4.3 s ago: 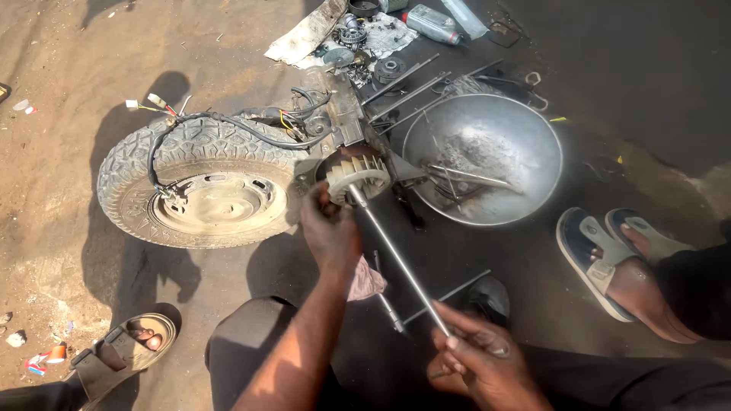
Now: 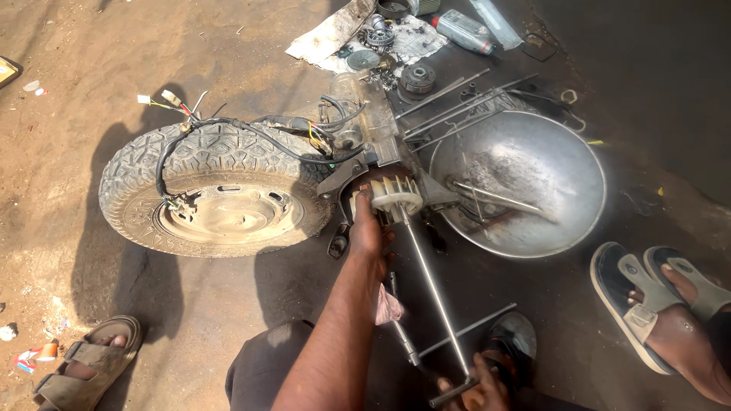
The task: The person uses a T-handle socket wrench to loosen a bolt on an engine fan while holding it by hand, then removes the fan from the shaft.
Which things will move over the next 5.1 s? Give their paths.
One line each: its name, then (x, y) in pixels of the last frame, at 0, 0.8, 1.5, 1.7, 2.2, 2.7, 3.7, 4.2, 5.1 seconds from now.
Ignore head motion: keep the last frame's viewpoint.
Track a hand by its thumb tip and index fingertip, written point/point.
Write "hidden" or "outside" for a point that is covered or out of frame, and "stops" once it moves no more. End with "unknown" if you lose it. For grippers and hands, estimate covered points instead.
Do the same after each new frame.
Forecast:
steel T-handle socket wrench: (437, 299) (423, 296) (427, 293) (428, 289) (426, 297) (425, 292) (420, 289) (423, 297) (423, 298)
left hand: (363, 195)/(388, 210) (361, 200)/(387, 211) (358, 198)/(388, 212) (359, 197)/(388, 211) (360, 197)/(383, 204) (363, 199)/(385, 208) (155, 133)/(169, 135) (346, 204)/(378, 210) (350, 206)/(379, 206)
right hand: (467, 397)/(484, 384) (435, 354)/(426, 351) (445, 369)/(429, 356) (446, 359)/(444, 348) (441, 355)/(436, 350) (459, 386)/(436, 370) (427, 353)/(418, 355) (430, 363)/(433, 355) (430, 366)/(437, 355)

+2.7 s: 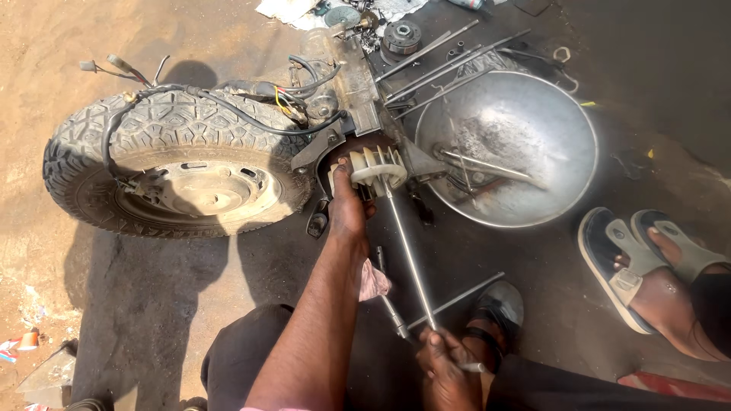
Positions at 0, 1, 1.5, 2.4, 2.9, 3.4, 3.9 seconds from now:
left hand: (342, 165)/(368, 175) (100, 96)/(120, 98) (325, 171)/(361, 178) (330, 174)/(362, 173) (333, 157)/(370, 159) (363, 150)/(375, 161) (356, 153)/(366, 160)
right hand: (448, 353)/(424, 338) (414, 324)/(405, 325) (416, 333)/(419, 325) (417, 336)/(424, 324) (400, 347)/(407, 321) unknown

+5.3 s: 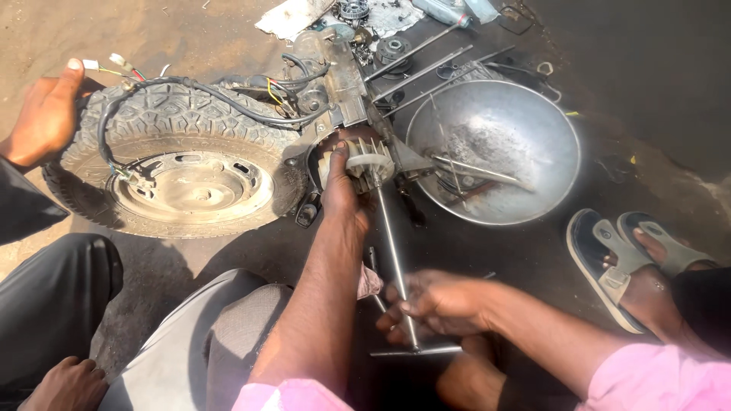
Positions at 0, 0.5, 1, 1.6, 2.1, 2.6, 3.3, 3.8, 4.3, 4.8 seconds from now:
steel T-handle socket wrench: (395, 260) (402, 260) (402, 263) (396, 265) (404, 265) (409, 266) (396, 270) (397, 258) (394, 253) (382, 263)
left hand: (338, 145)/(357, 153) (357, 182)/(377, 198) (341, 168)/(370, 180) (338, 159)/(360, 167) (382, 199)/(394, 200) (320, 159)/(354, 172) (324, 156)/(361, 171) (325, 157)/(364, 170) (342, 186)/(346, 184) (356, 183)/(358, 178)
right hand: (399, 314)/(390, 311) (404, 312)/(398, 302) (405, 310)/(395, 323) (403, 317)/(392, 302) (409, 310)/(404, 296) (417, 319)/(419, 308) (417, 328)/(415, 318) (412, 313)/(405, 305) (421, 306)/(414, 299) (395, 315)/(389, 307)

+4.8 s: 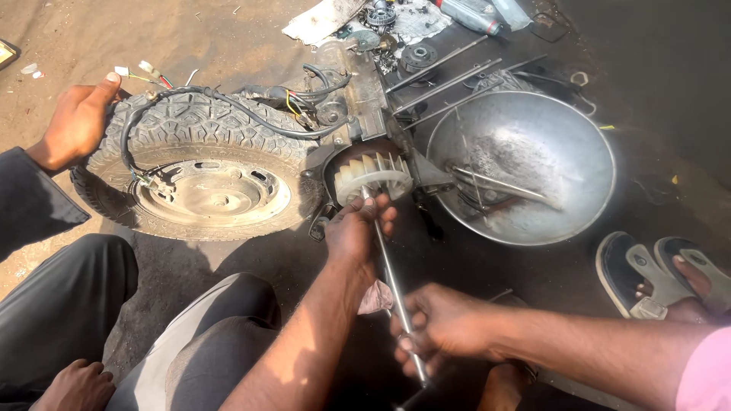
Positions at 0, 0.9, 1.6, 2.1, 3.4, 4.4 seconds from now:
steel T-handle socket wrench: (394, 285) (409, 286) (396, 287) (398, 285) (403, 288) (413, 283)
left hand: (371, 200)/(373, 195) (384, 202)/(385, 198) (381, 200)/(380, 197) (379, 197)/(381, 195) (341, 178)/(383, 189) (335, 178)/(364, 192)
right hand: (406, 344)/(399, 334) (418, 342)/(415, 335) (404, 337)/(398, 327) (402, 339)/(403, 332) (416, 333)/(413, 329) (432, 342)/(432, 332)

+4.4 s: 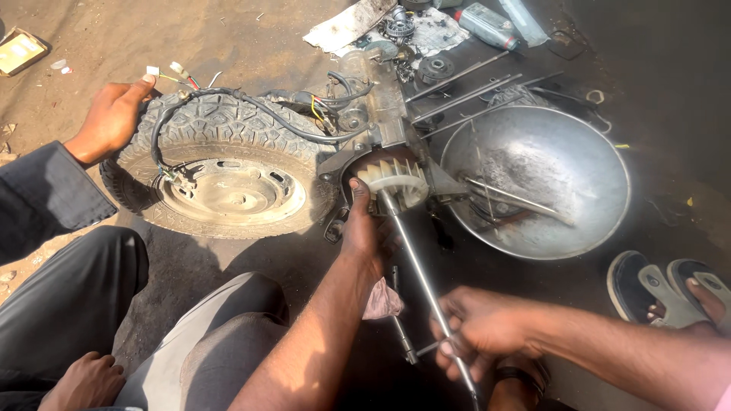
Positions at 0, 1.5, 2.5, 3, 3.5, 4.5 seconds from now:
steel T-handle socket wrench: (427, 288) (419, 298) (465, 321) stops
cream plastic engine fan: (392, 186) (403, 196) (422, 264) (455, 243) (450, 230) (461, 235)
left hand: (352, 180)/(378, 196) (362, 183)/(402, 197) (453, 242)/(390, 229) (420, 217)/(406, 196) (442, 247)/(447, 221) (442, 235)/(446, 222)
right hand: (442, 347)/(442, 338) (428, 343)/(424, 333) (460, 307)/(456, 272) (465, 260)/(453, 222) (455, 265)/(465, 212) (447, 293)/(468, 206)

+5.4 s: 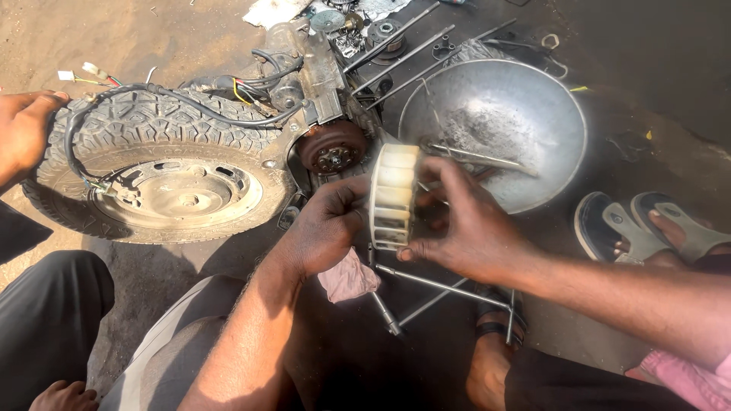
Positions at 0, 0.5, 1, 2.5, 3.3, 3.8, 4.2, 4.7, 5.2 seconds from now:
cream plastic engine fan: (395, 198) (400, 202) (401, 198) (402, 194) (361, 183) (363, 174) (351, 162) (351, 168) (339, 168)
left hand: (373, 218)/(399, 194) (377, 218)/(402, 195) (389, 205)/(397, 191) (384, 197)/(390, 189) (353, 173)/(352, 161) (319, 155)/(320, 170) (318, 170)/(339, 186) (304, 170)/(335, 184) (301, 173)/(347, 178)
right hand: (399, 260)/(414, 168) (399, 265)/(416, 168) (402, 254)/(418, 167) (418, 218)/(419, 188) (380, 190)/(377, 150) (378, 177)/(394, 154) (364, 169)/(378, 143) (366, 173)/(383, 151) (349, 175)/(353, 146)

